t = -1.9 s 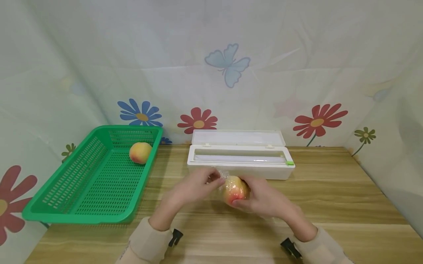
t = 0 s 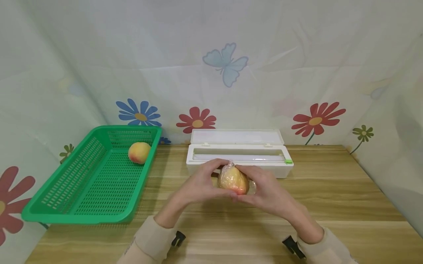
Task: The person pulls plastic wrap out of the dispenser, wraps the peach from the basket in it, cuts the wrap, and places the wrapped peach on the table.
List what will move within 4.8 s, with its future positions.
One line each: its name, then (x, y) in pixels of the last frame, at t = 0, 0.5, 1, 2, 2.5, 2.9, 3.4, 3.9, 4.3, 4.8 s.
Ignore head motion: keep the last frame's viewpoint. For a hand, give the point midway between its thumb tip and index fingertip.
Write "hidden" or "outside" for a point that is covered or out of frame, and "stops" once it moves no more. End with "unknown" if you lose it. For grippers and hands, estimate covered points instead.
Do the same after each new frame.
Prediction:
peach in plastic wrap: (234, 180) (224, 171) (221, 162) (237, 171) (240, 173) (242, 176) (238, 175) (244, 166) (241, 165) (241, 173)
left hand: (238, 178) (227, 163) (222, 156) (237, 166) (239, 168) (242, 169) (238, 166) (231, 159) stops
right hand: (234, 181) (248, 168) (248, 168) (256, 161) (254, 160) (254, 166) (250, 162) (250, 162) (246, 166) (243, 171)

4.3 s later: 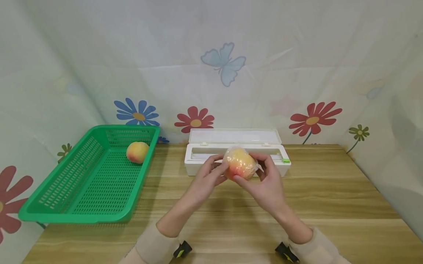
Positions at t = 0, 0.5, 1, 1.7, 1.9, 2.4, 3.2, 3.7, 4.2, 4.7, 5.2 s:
peach in plastic wrap: (239, 164) (238, 172) (237, 175) (239, 176) (247, 176) (280, 171) (331, 173) (345, 180) (346, 182) (350, 183) (350, 183)
left hand: (231, 158) (229, 156) (239, 166) (242, 168) (241, 166) (218, 156) (206, 157) stops
right hand: (244, 165) (240, 170) (244, 166) (241, 177) (249, 176) (281, 170) (330, 169) (347, 174) (343, 169) (277, 159) (274, 163)

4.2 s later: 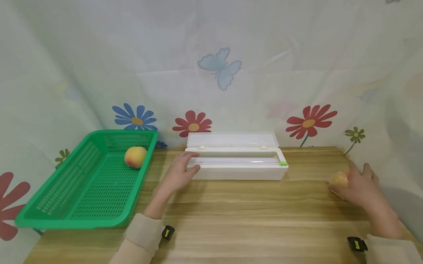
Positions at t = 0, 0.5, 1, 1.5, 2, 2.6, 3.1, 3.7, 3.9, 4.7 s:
clear plastic wrap sheet: hidden hidden (234, 164) (234, 162) (235, 159) (235, 157) (235, 160) (234, 158) (234, 157) (234, 154)
left hand: (203, 160) (203, 160) (202, 162) (201, 157) (200, 155) (201, 152) (202, 155) (199, 152) (198, 150) (198, 144)
right hand: (340, 170) (274, 162) (271, 165) (272, 161) (275, 155) (275, 153) (274, 159) (275, 157) (276, 155) (277, 148)

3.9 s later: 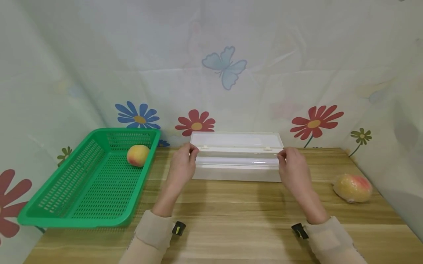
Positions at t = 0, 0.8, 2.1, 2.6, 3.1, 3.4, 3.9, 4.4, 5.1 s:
left hand: (201, 150) (201, 144) (199, 141) (199, 139) (199, 138) (199, 138) (198, 137) (197, 138) (196, 143)
right hand: (280, 156) (282, 149) (286, 144) (289, 144) (292, 145) (293, 145) (297, 146) (299, 146) (305, 156)

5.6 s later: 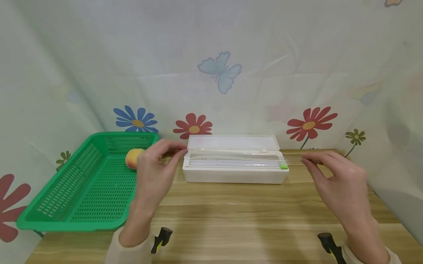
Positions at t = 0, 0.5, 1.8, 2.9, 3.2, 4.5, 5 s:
clear plastic wrap sheet: (241, 160) (242, 162) (242, 172) (239, 201) (238, 202) (237, 208) (236, 207)
left hand: (191, 149) (189, 152) (185, 168) (194, 224) (193, 230) (198, 240) (201, 211)
right hand: (303, 159) (309, 163) (313, 179) (295, 229) (290, 231) (293, 244) (289, 211)

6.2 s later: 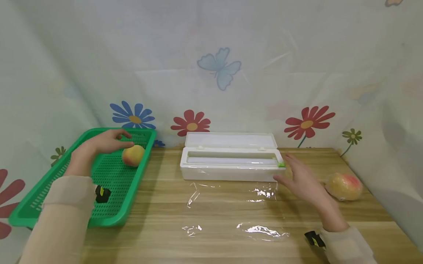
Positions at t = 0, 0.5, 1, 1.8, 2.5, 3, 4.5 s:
yellow-red peach: (133, 155) (134, 156) (136, 146) (141, 127) (196, 152) (228, 186) (237, 211)
right hand: (279, 164) (275, 165) (276, 167) (274, 168) (274, 168) (275, 167) (261, 231)

